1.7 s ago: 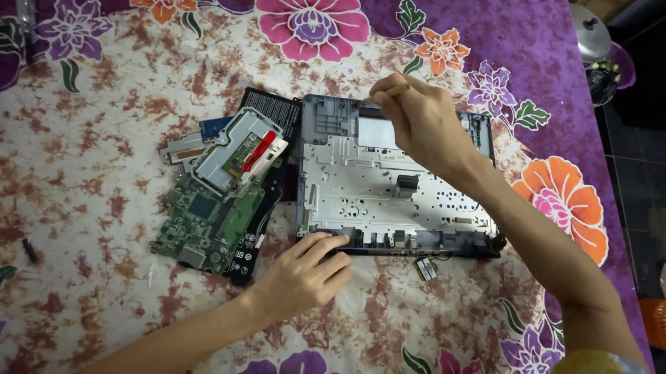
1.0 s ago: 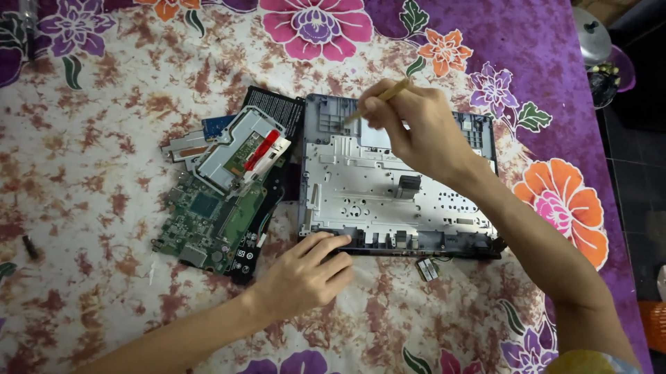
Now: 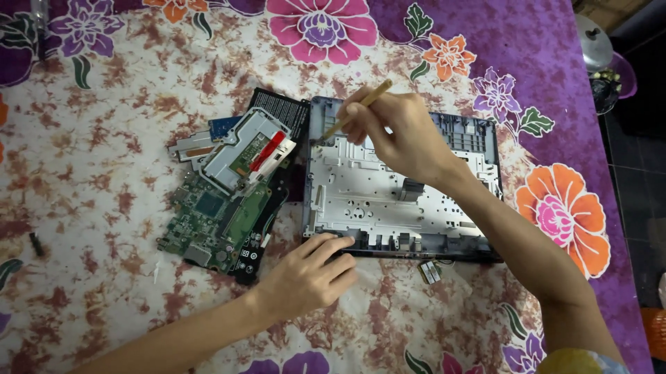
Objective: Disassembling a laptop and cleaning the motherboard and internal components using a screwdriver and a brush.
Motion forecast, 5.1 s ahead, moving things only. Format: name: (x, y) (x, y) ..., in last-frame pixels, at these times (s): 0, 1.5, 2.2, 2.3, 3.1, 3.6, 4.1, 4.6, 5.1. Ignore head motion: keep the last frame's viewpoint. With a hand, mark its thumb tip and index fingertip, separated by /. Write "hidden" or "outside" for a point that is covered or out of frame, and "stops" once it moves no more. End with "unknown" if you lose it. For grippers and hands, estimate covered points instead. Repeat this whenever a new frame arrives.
small wooden-handled brush: (354, 111) (355, 103) (356, 107) (358, 107) (403, 110) (412, 105) (414, 120) (424, 103) (412, 110)
right hand: (355, 107)/(344, 119) (348, 105)/(355, 125) (353, 110)/(353, 125) (355, 109)/(359, 126) (401, 108)/(393, 119) (410, 105)/(399, 115) (406, 124)/(394, 126) (415, 107)/(431, 117) (408, 120)/(423, 135)

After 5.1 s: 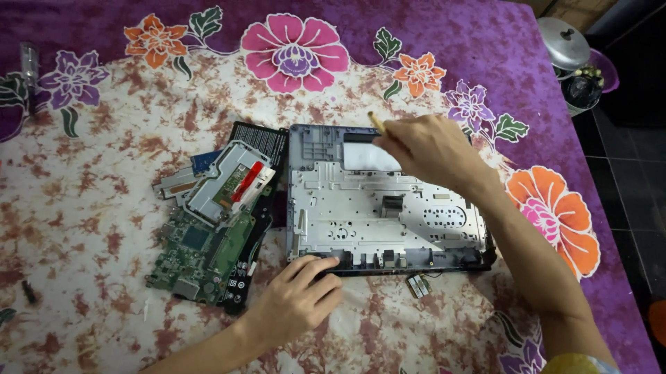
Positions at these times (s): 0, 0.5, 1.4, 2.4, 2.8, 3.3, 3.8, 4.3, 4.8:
small wooden-handled brush: (383, 130) (407, 129) (400, 122) (392, 146) (399, 132) (398, 124) (402, 128) (402, 132) (406, 125)
right hand: (380, 140)/(396, 152) (383, 126)/(377, 129) (396, 121)/(405, 136) (388, 149)/(383, 161) (395, 134)/(395, 145) (394, 128)/(390, 143) (397, 130)/(394, 139) (395, 131)/(416, 148) (401, 122)/(412, 140)

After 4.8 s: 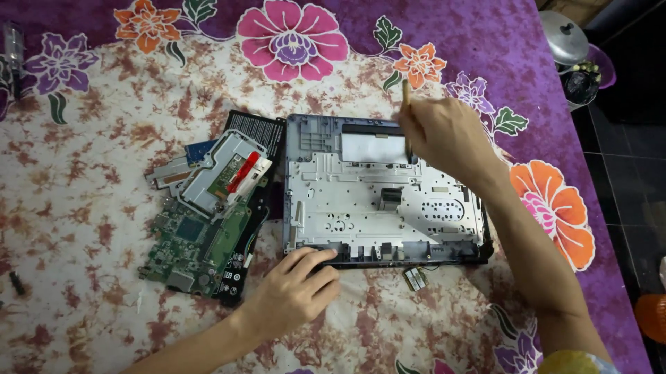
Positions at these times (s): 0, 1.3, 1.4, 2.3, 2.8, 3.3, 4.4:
small wooden-handled brush: (407, 116) (414, 150) (430, 143) (493, 144) (473, 153) (494, 154) (253, 159)
red-handled screwdriver: (241, 175) (241, 175) (241, 175) (241, 175) (241, 175) (241, 175) (258, 191)
left hand: (338, 282)/(338, 282) (334, 282)/(336, 283) (334, 282)/(339, 282) (335, 280)/(337, 281) (339, 283)/(334, 284) (285, 234)/(305, 240) (222, 173)/(227, 152)
right hand: (402, 114)/(413, 132) (406, 154)/(405, 168) (423, 151)/(415, 161) (484, 146)/(481, 154) (465, 152)/(455, 169) (481, 152)/(464, 151) (270, 187)/(273, 188)

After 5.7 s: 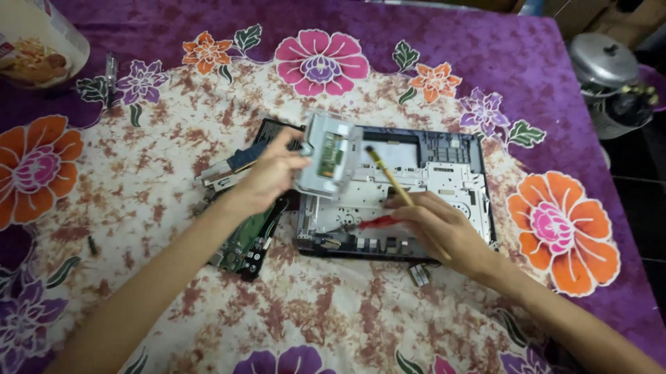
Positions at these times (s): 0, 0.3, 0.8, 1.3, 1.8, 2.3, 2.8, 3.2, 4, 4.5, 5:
small wooden-handled brush: (404, 195) (431, 186) (403, 137) (417, 139) (401, 147) (400, 149) (401, 162) (401, 150) (405, 152) (413, 138) (414, 134)
laptop touchpad with metal bracket: (329, 156) (368, 144) (372, 150) stops
left hand: (310, 161)/(308, 138) (343, 161)/(341, 133) (348, 162)/(336, 124) (346, 160)/(341, 124) (350, 163)/(350, 131) (347, 163)/(352, 129) (349, 159)/(347, 124) (348, 170)/(345, 127) (349, 152)/(344, 125) (351, 157)/(342, 128) (352, 159)/(352, 130)
right hand: (404, 217)/(391, 218) (420, 189)/(405, 175) (390, 135)/(380, 132) (393, 134)/(382, 138) (386, 146)/(379, 156) (384, 149)/(377, 154) (374, 167)/(371, 178) (384, 151)/(377, 152) (380, 156)/(371, 156) (402, 136)/(385, 133) (399, 127)/(389, 129)

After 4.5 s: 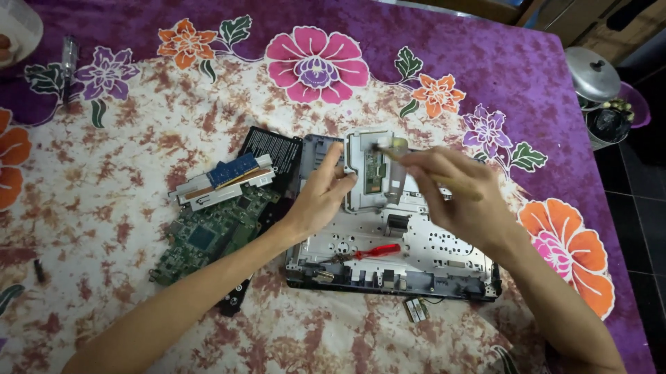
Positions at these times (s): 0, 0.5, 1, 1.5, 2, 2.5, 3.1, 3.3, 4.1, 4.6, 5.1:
small wooden-handled brush: (427, 171) (430, 169) (446, 170) (433, 180) (443, 172) (450, 175) (462, 165) (507, 167) (383, 181) (403, 198) (424, 226)
left hand: (351, 180)/(341, 144) (351, 181)/(351, 147) (351, 184)/(351, 146) (352, 183)/(349, 146) (352, 181)/(348, 144) (352, 180)/(343, 142) (357, 177)/(351, 143) (345, 169)/(349, 139) (325, 160)/(369, 171) (353, 186)/(361, 167) (348, 188)/(355, 165)
right hand: (413, 167)/(396, 164) (413, 160)/(402, 161) (421, 161)/(413, 164) (412, 179)/(415, 198) (422, 173)/(425, 189) (426, 179)/(425, 194) (442, 166)/(434, 173) (471, 154)/(448, 156) (395, 209)/(392, 213) (406, 215)/(392, 217) (418, 215)/(407, 243)

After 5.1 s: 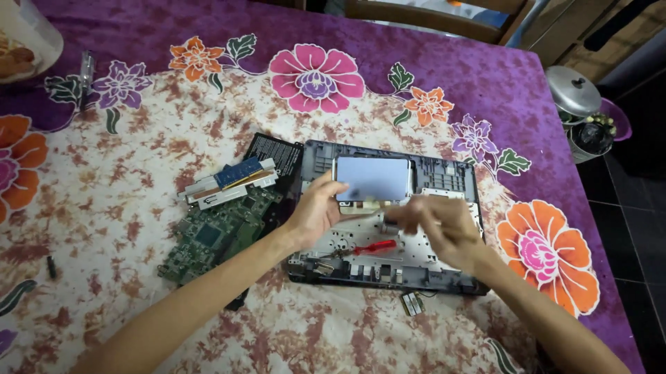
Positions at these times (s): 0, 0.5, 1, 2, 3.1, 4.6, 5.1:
small wooden-handled brush: (416, 216) (449, 211) (451, 213) (445, 208) (424, 194) (403, 181) (422, 168)
left hand: (345, 189)/(352, 169) (337, 189)/(343, 171) (341, 186)/(347, 168) (330, 190)/(336, 174) (346, 188)/(353, 167) unknown
right hand: (410, 205)/(401, 233) (438, 187)/(415, 214) (431, 192)/(426, 216) (435, 187)/(426, 214) (410, 194)/(408, 196) (384, 160)/(385, 187) (399, 151)/(403, 179)

